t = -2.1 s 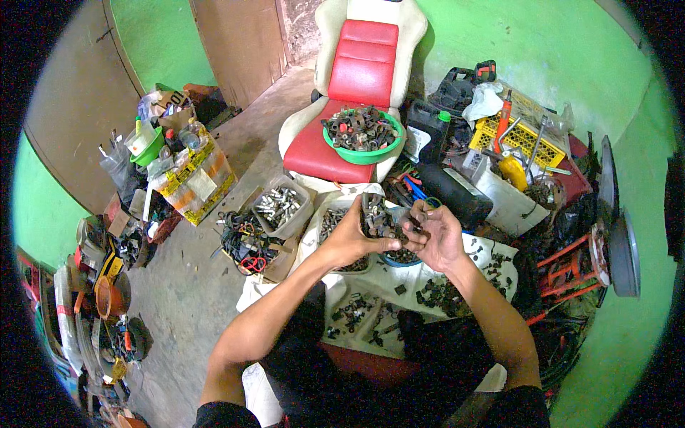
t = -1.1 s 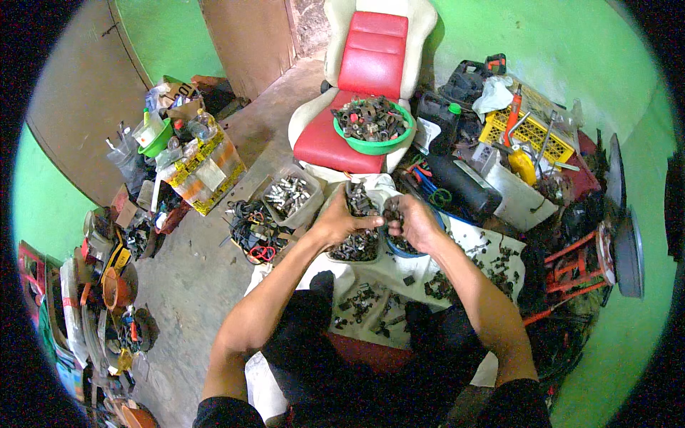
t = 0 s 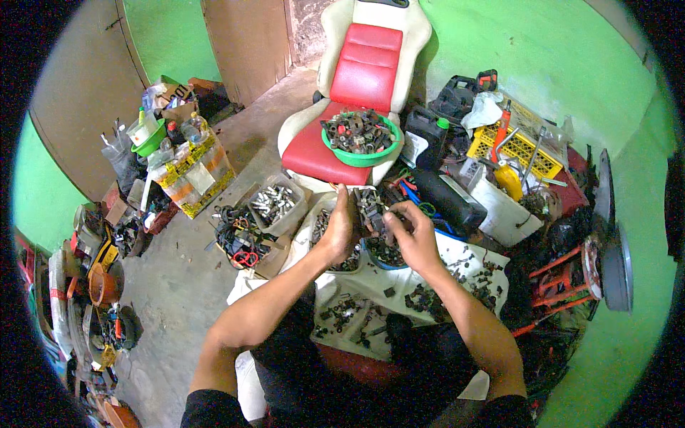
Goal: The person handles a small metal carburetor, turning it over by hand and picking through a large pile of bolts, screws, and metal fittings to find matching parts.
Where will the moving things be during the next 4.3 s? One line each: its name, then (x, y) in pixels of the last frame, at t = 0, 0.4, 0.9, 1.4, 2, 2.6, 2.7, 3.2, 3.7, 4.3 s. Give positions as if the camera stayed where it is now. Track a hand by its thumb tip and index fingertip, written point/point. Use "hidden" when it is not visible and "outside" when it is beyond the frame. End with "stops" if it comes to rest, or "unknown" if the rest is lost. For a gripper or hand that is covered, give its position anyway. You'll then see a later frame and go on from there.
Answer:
handful of dark metal parts: (369, 211) (382, 218) (372, 214) (336, 215) (365, 220) (363, 217) (363, 217) (361, 231) (373, 251) (376, 251)
left hand: (342, 183)/(376, 195) (359, 185)/(391, 202) (365, 202)/(381, 203) (329, 208)/(341, 194) (372, 238)/(366, 200) (378, 238)/(373, 202) (377, 237)/(371, 200) (365, 259)/(377, 218) (374, 287)/(392, 241) (372, 280)/(390, 240)
right hand: (387, 219)/(390, 218) (417, 217)/(407, 212) (403, 218)/(399, 216) (356, 220)/(357, 216) (363, 213)/(374, 209) (403, 198)/(392, 204) (400, 198)/(394, 205) (376, 242)/(370, 215) (389, 243)/(386, 232) (384, 235)/(391, 229)

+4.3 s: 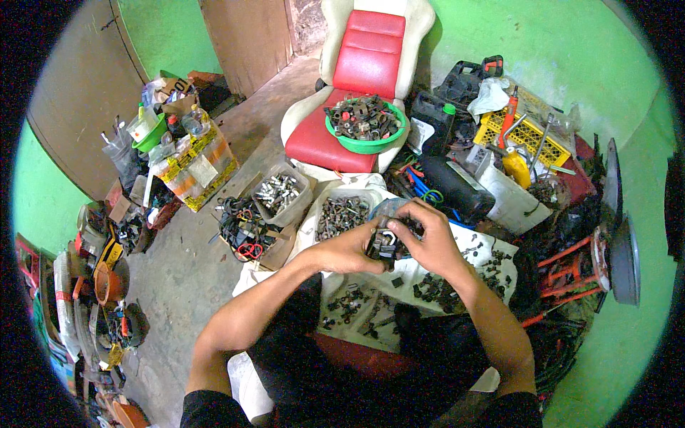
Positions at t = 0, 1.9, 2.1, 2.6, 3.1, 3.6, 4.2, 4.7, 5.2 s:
handful of dark metal parts: (384, 241) (328, 196) (342, 206) (349, 208) (339, 214) (328, 212) (324, 203) (320, 197) (315, 197)
left hand: (380, 271)/(399, 229) (308, 175)/(331, 177) (334, 179)/(357, 188) (346, 190)/(366, 193) (337, 185)/(358, 189) (322, 190)/(341, 188) (311, 183)/(328, 186) (305, 179)/(321, 179) (301, 180)/(320, 179)
right hand: (393, 224)/(400, 217) (357, 198)/(359, 188) (355, 220)/(348, 196) (360, 223)/(353, 204) (354, 226)/(346, 211) (335, 221)/(330, 206) (354, 207)/(352, 207) (337, 206)/(344, 195) (339, 207)/(339, 208)

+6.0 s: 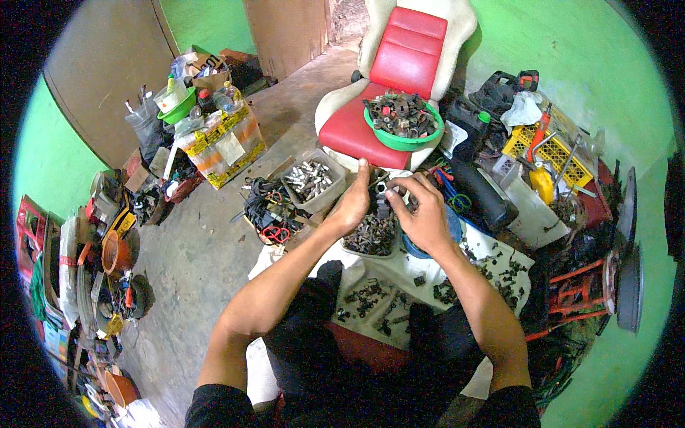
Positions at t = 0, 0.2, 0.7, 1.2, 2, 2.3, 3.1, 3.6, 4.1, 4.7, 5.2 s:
handful of dark metal parts: (378, 195) (386, 190) (392, 194) (395, 192) (381, 197) (376, 195) (375, 200) (372, 197) (363, 193) (369, 197) (369, 190)
long metal bolt: hidden hidden hidden hidden (390, 186) (391, 195) (383, 210) (397, 195) (390, 194) (415, 205) hidden
left hand: (364, 158)/(388, 177) (399, 179)/(391, 173) (391, 177)/(389, 179) (388, 166)/(380, 160) (375, 162)/(391, 179) (372, 172)/(388, 177) (370, 156)/(398, 182) (373, 169)/(388, 182) (364, 168)/(374, 175) (369, 179)/(374, 180) (378, 193)/(369, 177)
right hand: (393, 192)/(397, 185) (396, 193)/(402, 184) (396, 195)/(400, 189) (407, 181)/(405, 180) (403, 199)/(401, 198) (398, 200)/(397, 193) (391, 199)/(392, 194) (407, 183)/(404, 186) (404, 188)/(404, 193) (414, 203)/(413, 203) (397, 225)/(399, 226)

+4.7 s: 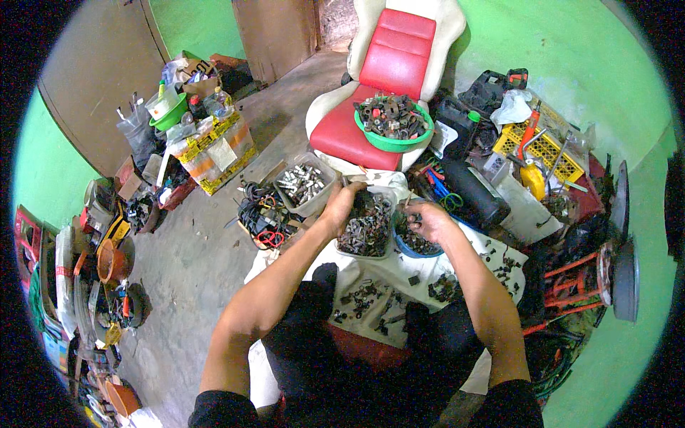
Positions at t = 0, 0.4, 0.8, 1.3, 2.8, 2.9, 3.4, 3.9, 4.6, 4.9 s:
handful of dark metal parts: (361, 200) (361, 193) (363, 192) (374, 191) (406, 202) (408, 203) (404, 201) (403, 206) (395, 214) (380, 206)
left hand: (361, 183)/(366, 183) (370, 195)/(360, 180) (365, 197)/(363, 180) (379, 200)/(377, 177) (421, 226)/(420, 193) (419, 225)/(420, 193) (416, 221)/(416, 192) (423, 230)/(419, 196) (404, 237)/(410, 216) (400, 219)/(392, 203)
right hand: (406, 204)/(404, 204) (390, 226)/(391, 227) (399, 212)/(389, 201) (408, 202)/(406, 198) (454, 190)/(447, 193) (438, 202)/(437, 195) (428, 212)/(429, 200) (446, 193)/(432, 198) (417, 223)/(418, 219) (403, 215)/(400, 222)

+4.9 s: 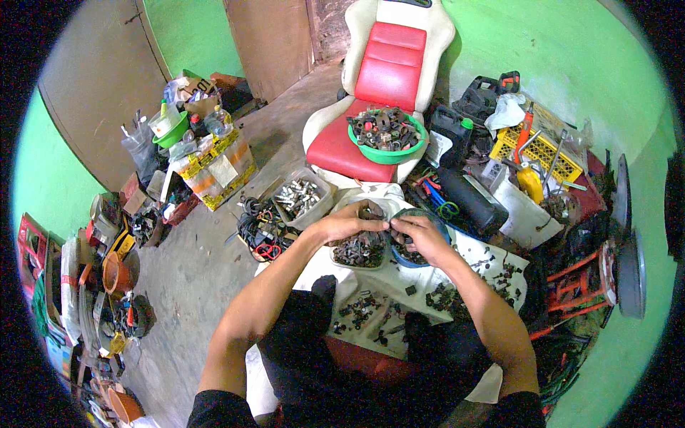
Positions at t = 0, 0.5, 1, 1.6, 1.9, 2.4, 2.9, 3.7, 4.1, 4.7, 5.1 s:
handful of dark metal parts: (369, 215) (351, 212) (303, 208) (319, 214) (352, 213) (362, 217) (434, 249) (443, 282) hidden hidden hidden
bunch of loose bolts and nuts: hidden hidden hidden hidden hidden hidden hidden (459, 298) (447, 293) stops
left hand: (388, 227)/(382, 212) (365, 235)/(348, 191) (321, 208)/(305, 197) (325, 203)/(329, 206) (362, 219)/(353, 208) (366, 216)/(354, 208) (443, 252)/(442, 251) (446, 292)/(446, 281) (443, 290)/(448, 275) (441, 297)/(443, 279) (441, 298)/(440, 278)
right hand: (393, 223)/(391, 231) (372, 220)/(369, 229) (391, 206)/(396, 213) (368, 207)/(360, 205) (374, 212)/(366, 207) (373, 230)/(379, 222) (447, 253)/(442, 249) (486, 294)/(484, 281) (447, 309)/(456, 286) (453, 314)/(454, 294) (453, 293)/(457, 282)

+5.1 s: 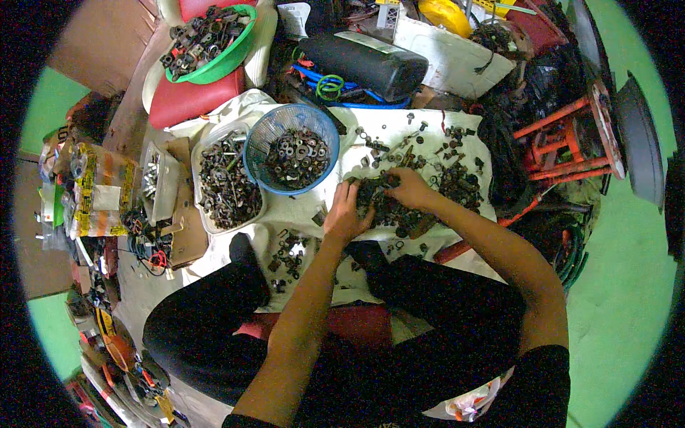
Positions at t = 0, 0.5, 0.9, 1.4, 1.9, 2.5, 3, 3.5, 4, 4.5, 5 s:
bunch of loose bolts and nuts: (374, 196) (380, 194) (378, 193) (373, 193) (371, 190) (373, 191) (370, 192) (359, 206) (355, 202) (386, 175) (385, 171)
left hand: (371, 208)/(357, 183) (378, 208)/(368, 174) (378, 207)/(362, 175) (366, 196)/(357, 175) (365, 198)/(354, 177) (369, 199)/(355, 176) (367, 206)/(351, 181) (350, 208)/(343, 186) (346, 205)/(346, 188) (374, 196)/(365, 177) (342, 143)/(389, 157)
right hand: (385, 193)/(385, 175) (402, 187)/(384, 161) (394, 204)/(387, 168) (387, 215)/(386, 173) (398, 194)/(399, 178) (365, 159)/(365, 131) (368, 169)/(360, 162) (370, 231)/(358, 183) (369, 224)/(358, 192) (396, 181)/(395, 157) (408, 109)/(375, 119)

